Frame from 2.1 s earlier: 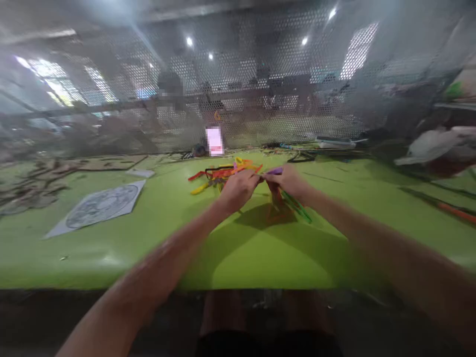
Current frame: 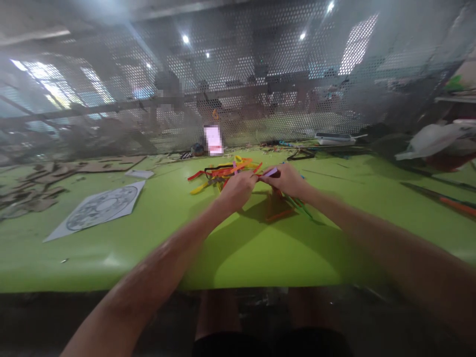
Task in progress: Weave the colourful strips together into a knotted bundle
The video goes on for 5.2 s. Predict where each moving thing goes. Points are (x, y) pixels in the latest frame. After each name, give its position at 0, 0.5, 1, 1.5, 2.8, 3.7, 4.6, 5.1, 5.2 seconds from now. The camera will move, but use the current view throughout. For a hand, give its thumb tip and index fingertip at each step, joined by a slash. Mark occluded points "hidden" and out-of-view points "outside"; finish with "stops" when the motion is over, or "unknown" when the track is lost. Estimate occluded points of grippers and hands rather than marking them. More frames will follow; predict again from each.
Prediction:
purple strip: (269, 174) (266, 175) (266, 175) (260, 178) (259, 174) (270, 171) (277, 188) (269, 175) (266, 171)
left hand: (252, 181)/(254, 184) (258, 181)/(260, 182) (256, 181)/(260, 182) (252, 182)/(257, 183) (250, 181)/(249, 183) (257, 184)/(255, 189) (281, 208)/(268, 216) (266, 182)/(263, 191) (262, 181)/(259, 190)
right hand: (257, 177)/(262, 183) (259, 180)/(261, 184) (260, 178)/(262, 182) (262, 182)/(257, 182) (272, 169)/(275, 176) (287, 157)/(289, 161) (273, 170)/(281, 178) (280, 165)/(276, 159) (279, 163)/(270, 161)

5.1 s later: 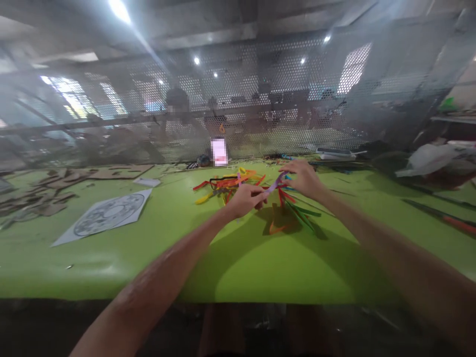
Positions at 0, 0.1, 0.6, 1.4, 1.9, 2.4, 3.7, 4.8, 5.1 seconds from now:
purple strip: (272, 187) (269, 184) (261, 185) (265, 188) (266, 194) (262, 199) (271, 203) (265, 192) (267, 193)
left hand: (269, 194)/(266, 203) (265, 193)/(262, 202) (266, 190)/(261, 199) (269, 194)/(264, 196) (268, 196)/(262, 198) (272, 198)/(264, 201) (281, 200)/(269, 206) (274, 190)/(269, 197) (276, 195)/(269, 203)
right hand: (282, 178)/(279, 172) (282, 176)/(273, 174) (268, 184)/(259, 183) (265, 187)/(268, 192) (265, 192)/(267, 198) (268, 193)/(270, 200) (272, 199)/(277, 208) (269, 189)/(270, 193) (268, 197)/(272, 198)

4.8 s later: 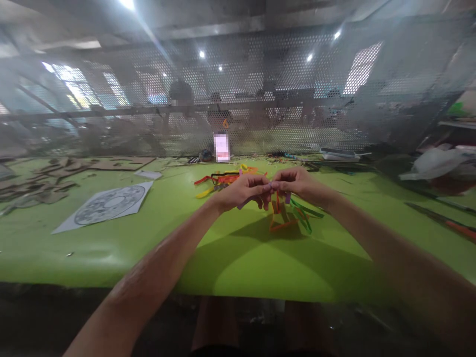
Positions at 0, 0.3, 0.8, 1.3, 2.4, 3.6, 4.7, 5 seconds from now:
purple strip: (268, 189) (270, 190) (267, 191) (258, 200) (268, 197) stops
left hand: (277, 188)/(271, 194) (278, 193)/(270, 201) (272, 194)/(264, 200) (273, 198)/(266, 203) (274, 200)/(265, 206) (267, 203)/(267, 208) (270, 201)/(265, 207) (271, 204)/(266, 210)
right hand: (271, 186)/(272, 190) (270, 195)/(274, 195) (269, 194)/(270, 197) (270, 195)/(273, 198) (269, 200)/(277, 201) (269, 207)/(277, 208) stops

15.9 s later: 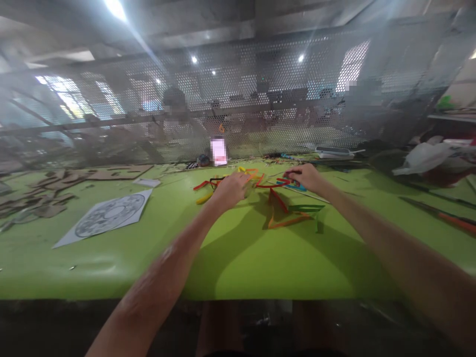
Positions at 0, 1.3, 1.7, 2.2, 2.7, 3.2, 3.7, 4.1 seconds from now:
purple strip: hidden (261, 195) (257, 198) (254, 204) (253, 204) (253, 203) (261, 200) (263, 197)
right hand: (287, 176)/(283, 178) (264, 194)/(265, 194) (267, 195)/(265, 198) stops

